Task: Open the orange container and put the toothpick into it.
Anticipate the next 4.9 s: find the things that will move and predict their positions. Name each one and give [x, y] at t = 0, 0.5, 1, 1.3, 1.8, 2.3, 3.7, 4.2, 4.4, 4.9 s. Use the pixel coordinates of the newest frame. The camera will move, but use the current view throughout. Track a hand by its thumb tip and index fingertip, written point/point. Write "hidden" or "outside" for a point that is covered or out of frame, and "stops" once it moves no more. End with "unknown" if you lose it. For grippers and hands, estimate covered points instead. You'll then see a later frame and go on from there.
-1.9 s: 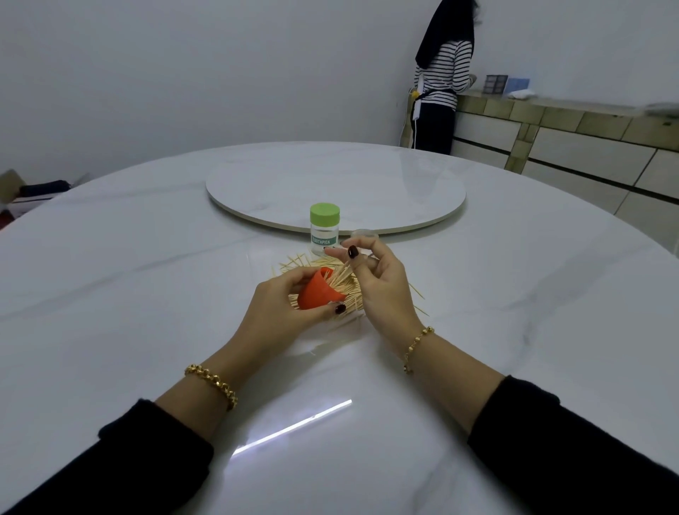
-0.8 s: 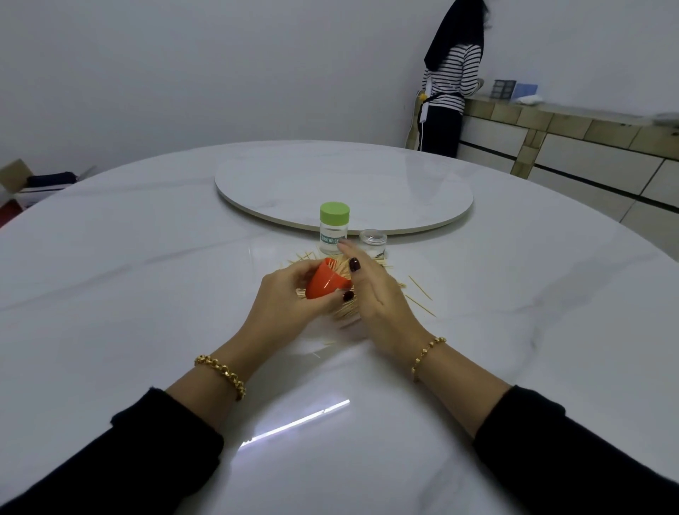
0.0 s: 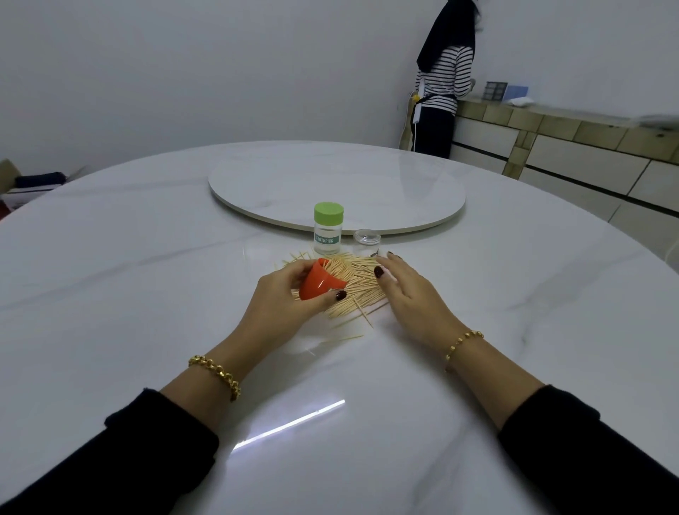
small bunch of toothpicks: hidden hidden hidden hidden [359, 288] [366, 264] hidden hidden hidden hidden
left hand: [338, 291]/[325, 257] [340, 293]/[327, 258] [341, 293]/[329, 261] [341, 295]/[330, 262] [338, 294]/[326, 261] [336, 284]/[320, 253] [347, 305]/[343, 269] [335, 293]/[326, 262] [330, 287]/[315, 257] [329, 286]/[312, 257]
right hand: [378, 269]/[373, 254] [388, 296]/[377, 280] [370, 350]/[373, 289] [362, 319]/[361, 278] [358, 299]/[356, 296] [371, 266]/[367, 266] [342, 256]/[326, 228] [356, 246]/[332, 244] [360, 271]/[351, 262] [357, 290]/[352, 285]

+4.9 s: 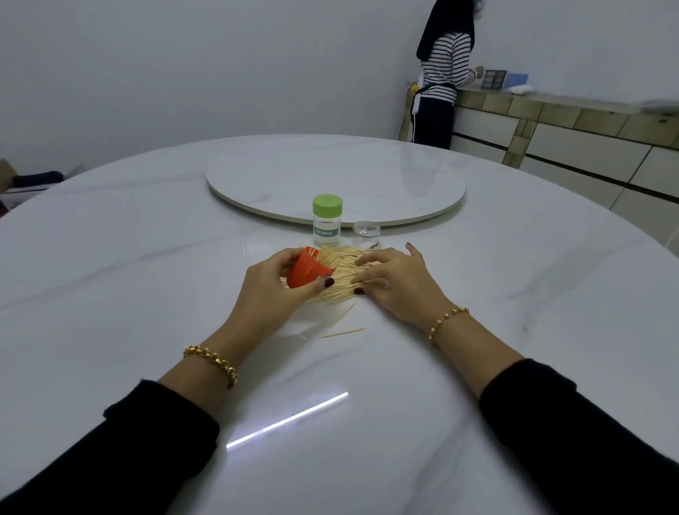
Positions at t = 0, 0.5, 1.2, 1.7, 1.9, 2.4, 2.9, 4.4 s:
orange toothpick container: [307, 271] [307, 269] [323, 279] [321, 277] [322, 277] [327, 281] [315, 273] [306, 269]
small bunch of toothpicks: hidden [368, 259] [368, 219] [347, 250] [344, 256] [345, 266] hidden hidden
left hand: [329, 278]/[311, 249] [330, 278]/[314, 248] [345, 289]/[329, 255] [341, 287]/[329, 254] [341, 288]/[331, 254] [348, 297]/[339, 259] [337, 280]/[323, 251] [324, 270]/[314, 252]
right hand: [357, 282]/[352, 277] [370, 260]/[366, 260] [366, 215]/[355, 221] [360, 225]/[329, 234] [351, 235]/[324, 234] [362, 225]/[338, 222] [352, 236]/[328, 239] [326, 261]/[317, 242]

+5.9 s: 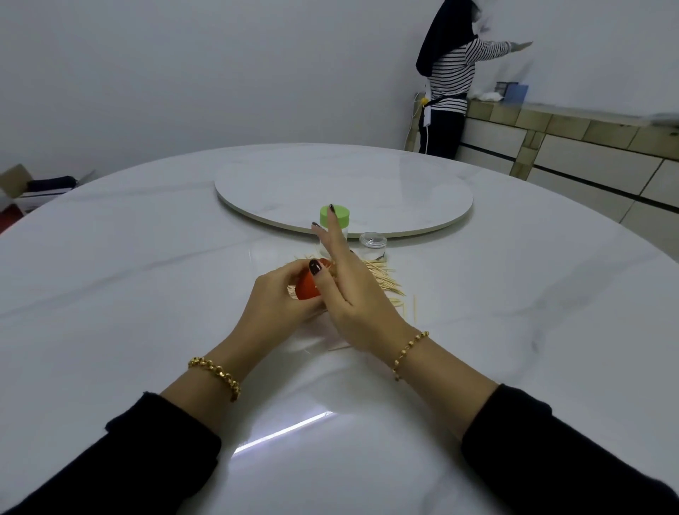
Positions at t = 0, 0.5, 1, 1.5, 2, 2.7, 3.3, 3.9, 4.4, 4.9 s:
orange toothpick container: [308, 284] [261, 263] [249, 259] [252, 261] [258, 264] [306, 281] [338, 288] [340, 288] [334, 284] [323, 280]
small bunch of toothpicks: hidden hidden hidden hidden [307, 284] [369, 266] [391, 235] [372, 237] [352, 262] hidden
left hand: [335, 295]/[335, 271] [284, 274]/[265, 247] [269, 267]/[247, 244] [274, 268]/[252, 244] [279, 273]/[259, 246] [327, 293]/[310, 259] [360, 299]/[344, 263] [361, 300]/[346, 264] [356, 295]/[339, 263] [343, 286]/[330, 260]
right hand: [314, 264]/[324, 209] [316, 250]/[311, 235] [292, 267]/[302, 273] [299, 287]/[302, 296] [310, 285]/[305, 286] [373, 255]/[365, 259] [401, 220]/[391, 219] [382, 224]/[377, 223] [362, 241]/[348, 244] [340, 261]/[320, 244]

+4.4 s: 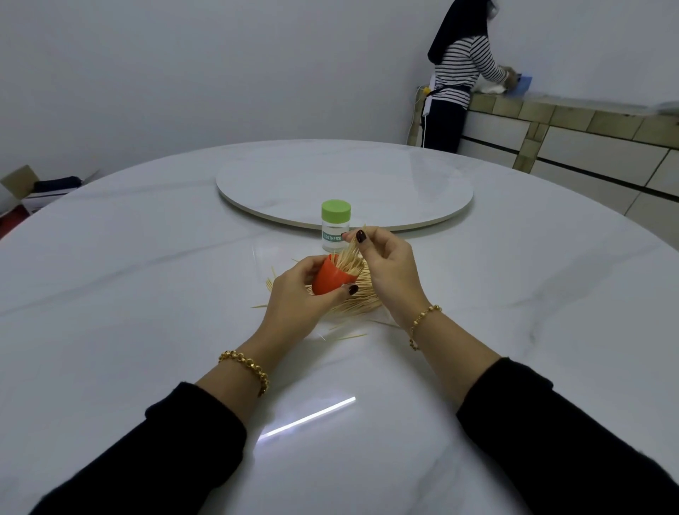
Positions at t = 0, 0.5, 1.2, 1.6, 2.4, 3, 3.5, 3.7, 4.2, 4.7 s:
orange toothpick container: [332, 277] [321, 273] [325, 277] [331, 276] [330, 278] [317, 275] [315, 272] [314, 271] [324, 279] [327, 281]
small bunch of toothpicks: hidden hidden hidden hidden hidden hidden hidden [365, 263] [372, 232] [347, 253]
left hand: [353, 287]/[337, 256] [341, 279]/[328, 253] [348, 292]/[340, 257] [340, 295]/[349, 267] [349, 293]/[341, 261] [338, 288]/[323, 256] [336, 285]/[320, 254] [336, 282]/[320, 253] [341, 292]/[327, 256] [344, 296]/[335, 262]
right hand: [360, 234]/[345, 237] [338, 253]/[318, 238] [351, 259]/[336, 232] [329, 275]/[321, 238] [363, 263]/[342, 236] [356, 309]/[351, 275] [360, 279]/[358, 276] [371, 265]/[366, 261] [374, 245]/[362, 246] [353, 241]/[340, 237]

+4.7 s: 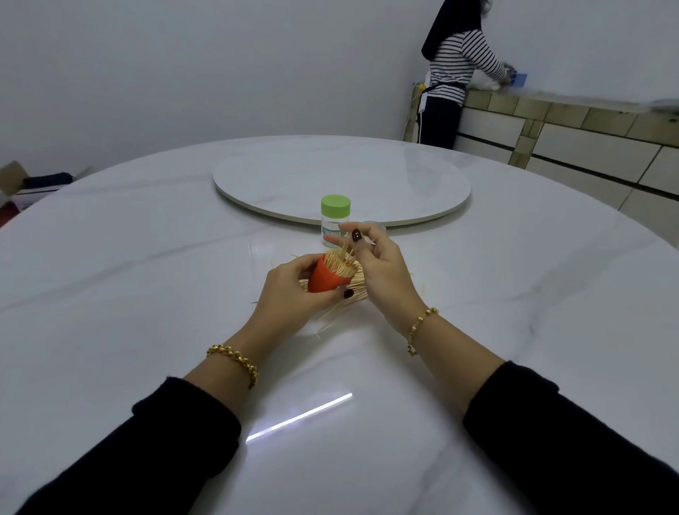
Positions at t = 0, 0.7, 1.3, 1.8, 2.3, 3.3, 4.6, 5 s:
orange toothpick container: [328, 276] [330, 276] [311, 264] [319, 272] [323, 263] [326, 254] [339, 267] [345, 264]
clear plastic lid: [372, 233] [372, 233] [372, 233] [372, 233] [372, 232] [367, 218] [349, 241] [353, 239]
left hand: [346, 290]/[336, 257] [348, 290]/[340, 253] [333, 272]/[316, 244] [339, 286]/[331, 256] [345, 270]/[327, 239] [348, 259]/[331, 233] [349, 263]/[354, 260] [350, 255]/[358, 257]
right hand: [355, 235]/[341, 231] [357, 247]/[349, 207] [341, 259]/[333, 221] [342, 260]/[321, 229] [369, 234]/[378, 219] [370, 219]/[373, 206] [357, 241]/[349, 223] [364, 238]/[353, 219]

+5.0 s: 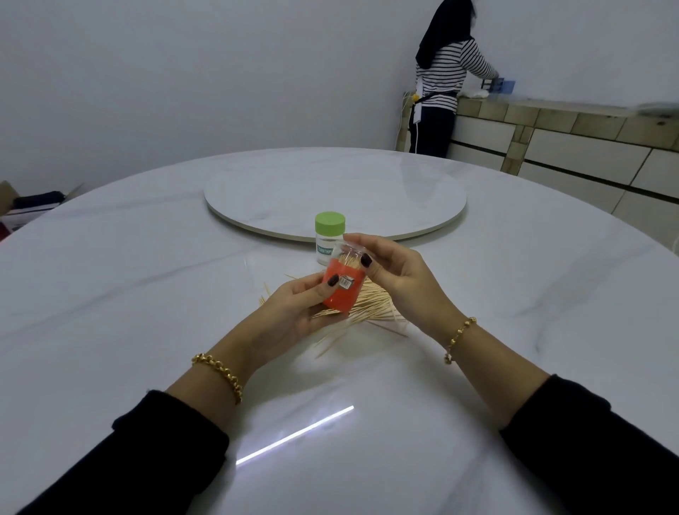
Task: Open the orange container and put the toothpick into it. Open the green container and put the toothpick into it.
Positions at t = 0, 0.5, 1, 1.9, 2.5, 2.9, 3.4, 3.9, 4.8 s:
orange toothpick container: [342, 289] [339, 284] [338, 281] [343, 282] [337, 278] [365, 258] [372, 244] [360, 248] [360, 250]
clear plastic lid: [349, 261] [344, 257] [343, 257] [348, 256] [342, 252] [371, 233] [379, 227] [363, 229] [364, 234]
green-lidded toothpick container: [329, 237] [329, 237] [329, 237] [329, 237] [329, 237] [329, 237] [329, 237] [331, 234] [354, 293]
left hand: [346, 280]/[355, 279] [345, 292]/[350, 275] [354, 287]/[349, 270] [359, 297]/[353, 273] [356, 294]/[343, 266] [348, 285]/[324, 243] [338, 252]/[310, 212] [343, 249]/[326, 223] [358, 310]/[350, 263]
right hand: [360, 259]/[348, 239] [354, 252]/[345, 236] [347, 255]/[342, 234] [357, 245]/[337, 235] [346, 250]/[340, 231] [373, 234]/[372, 212] [386, 241]/[381, 209] [368, 236]/[368, 209] [367, 260]/[364, 253]

